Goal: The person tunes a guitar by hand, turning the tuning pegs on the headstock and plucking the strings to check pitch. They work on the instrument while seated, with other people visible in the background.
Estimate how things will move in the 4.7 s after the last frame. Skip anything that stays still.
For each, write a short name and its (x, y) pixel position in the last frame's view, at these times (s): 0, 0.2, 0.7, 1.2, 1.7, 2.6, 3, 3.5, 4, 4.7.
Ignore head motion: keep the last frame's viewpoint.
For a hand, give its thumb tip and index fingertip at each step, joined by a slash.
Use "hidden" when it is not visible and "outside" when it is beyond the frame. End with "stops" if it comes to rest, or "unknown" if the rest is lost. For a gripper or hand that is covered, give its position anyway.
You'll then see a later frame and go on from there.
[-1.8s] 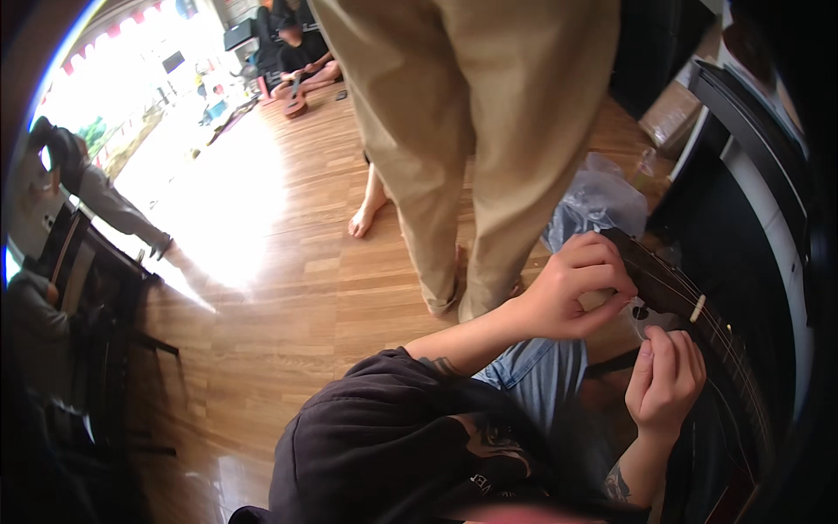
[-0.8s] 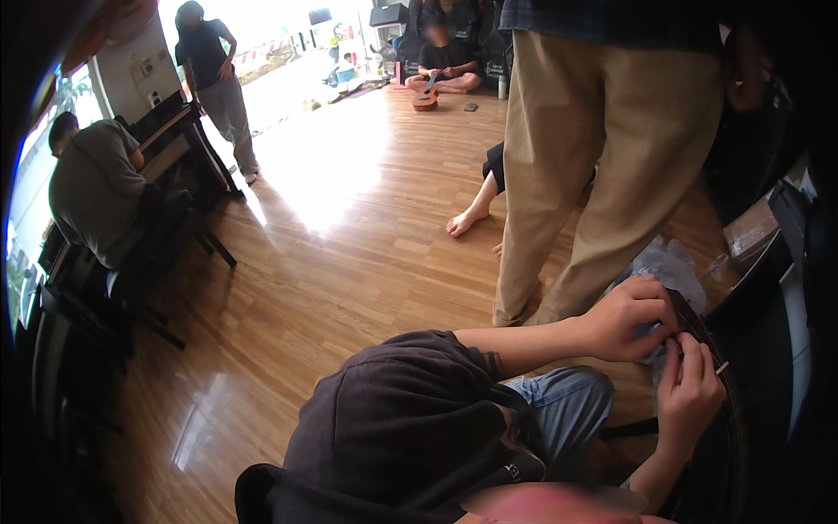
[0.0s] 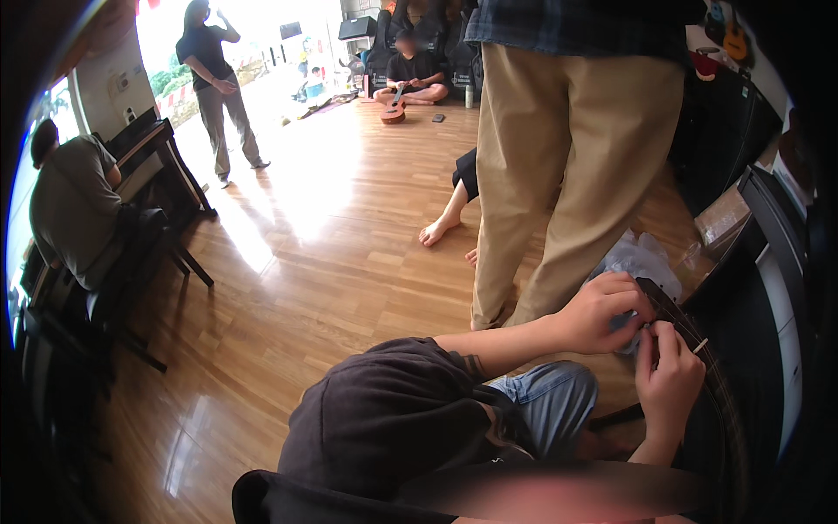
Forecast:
bronze guitar string: hidden hidden hidden hidden (704, 420) (694, 399) (696, 400) (695, 401) (699, 401) (702, 406)
right hand: (648, 332)/(656, 332) (651, 333)/(656, 332) (650, 330)/(656, 327) (653, 338)/(656, 328) (645, 353)/(644, 342) (645, 345)/(646, 324) (647, 334)/(653, 340) (648, 333)/(654, 335) (654, 334)/(661, 335) (652, 341)/(659, 346)

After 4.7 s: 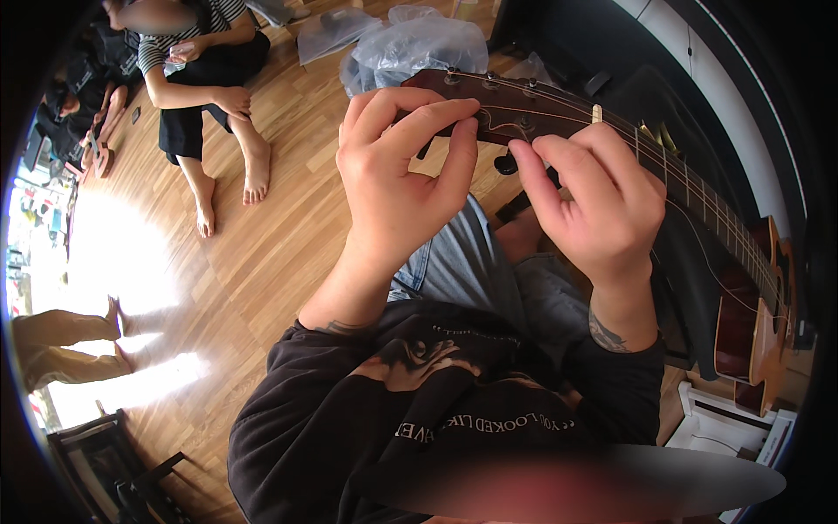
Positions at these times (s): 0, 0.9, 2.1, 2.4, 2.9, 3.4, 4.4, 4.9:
acoustic guitar: (661, 162) (554, 119) (550, 116) (551, 116) (549, 114) stops
bronze guitar string: (678, 212) (554, 113) (550, 110) stops
left hand: (458, 123)/(469, 103) (454, 151)/(465, 146) (453, 147)/(458, 141) (458, 142)/(460, 130) (466, 160)/(464, 147) (455, 155)/(459, 144) (452, 145)/(454, 136) (453, 142)/(440, 161)
right hand: (525, 145)/(546, 151) (588, 111)/(625, 144) (586, 112)/(613, 145) (584, 112)/(614, 147) unknown

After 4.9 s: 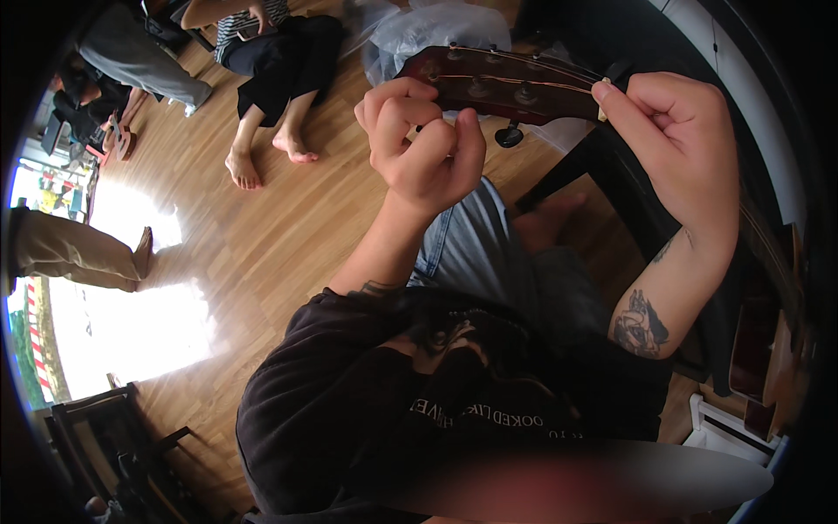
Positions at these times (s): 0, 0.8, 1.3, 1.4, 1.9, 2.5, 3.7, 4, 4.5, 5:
left hand: (474, 121)/(460, 140) (491, 137)/(478, 118) (474, 129)/(472, 124) (476, 130)/(464, 127) (474, 127)/(447, 137) (469, 117)/(456, 131) (473, 124)/(455, 144) (464, 116)/(462, 114) (473, 123)/(461, 139) (469, 118)/(457, 128)

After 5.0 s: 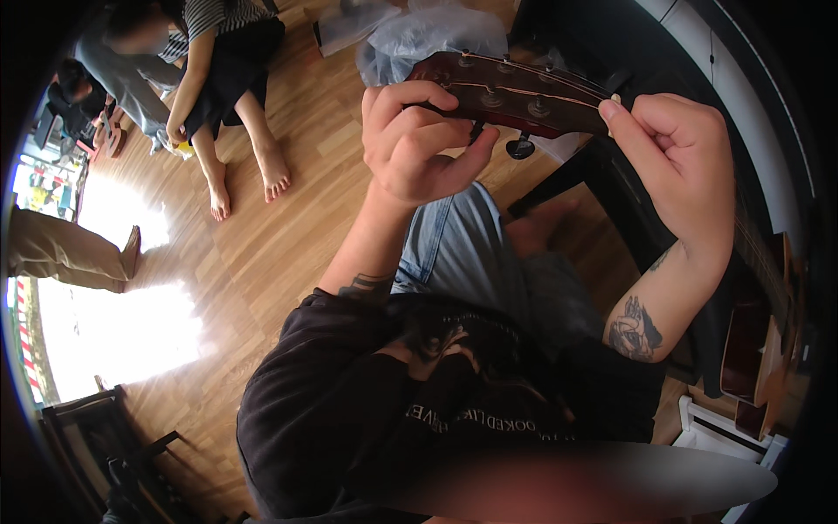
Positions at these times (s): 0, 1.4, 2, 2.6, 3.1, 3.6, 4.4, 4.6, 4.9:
left hand: (475, 121)/(464, 130) (483, 129)/(471, 141) (483, 125)/(464, 134) (480, 126)/(458, 130) (470, 135)/(490, 132) (479, 138)/(472, 132) (471, 126)/(474, 127) (478, 127)/(488, 116) (487, 122)/(465, 136)

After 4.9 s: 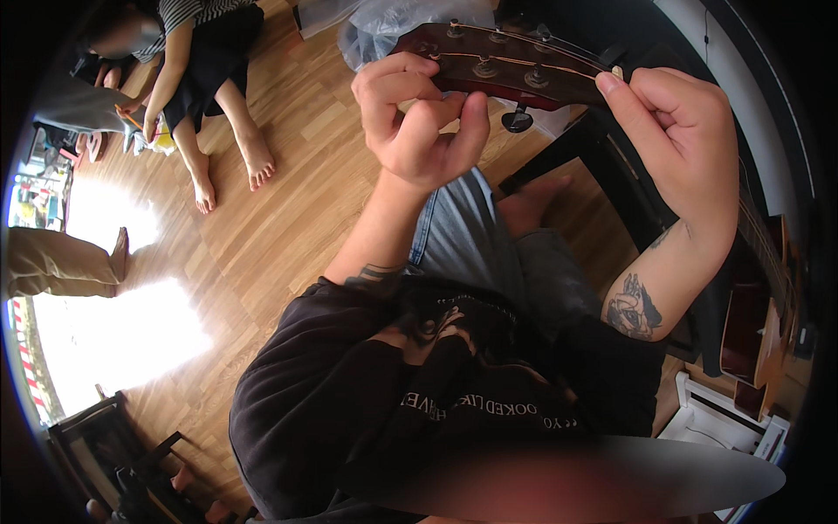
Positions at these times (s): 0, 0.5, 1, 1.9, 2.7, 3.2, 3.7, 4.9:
left hand: (478, 93)/(455, 108) (478, 89)/(445, 108) (474, 95)/(442, 106) (468, 103)/(448, 115) (493, 108)/(465, 106) (473, 112)/(453, 104) (448, 96)/(453, 90) (462, 103)/(466, 97)
right hand: (605, 82)/(639, 112) (605, 74)/(663, 121) (605, 75)/(661, 122) (599, 76)/(655, 121) (601, 76)/(658, 121) (594, 75)/(648, 120) stops

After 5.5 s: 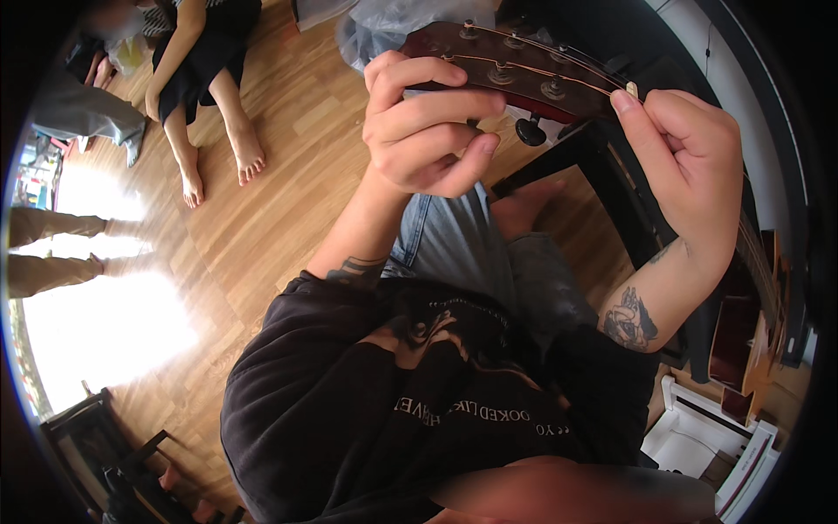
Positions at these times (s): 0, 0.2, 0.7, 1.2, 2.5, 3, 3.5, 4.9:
left hand: (486, 120)/(459, 137) (478, 113)/(462, 123) (484, 111)/(482, 110) (476, 103)/(492, 94) (499, 109)/(499, 118) (485, 118)/(494, 118) (488, 108)/(494, 121) (458, 108)/(445, 120)

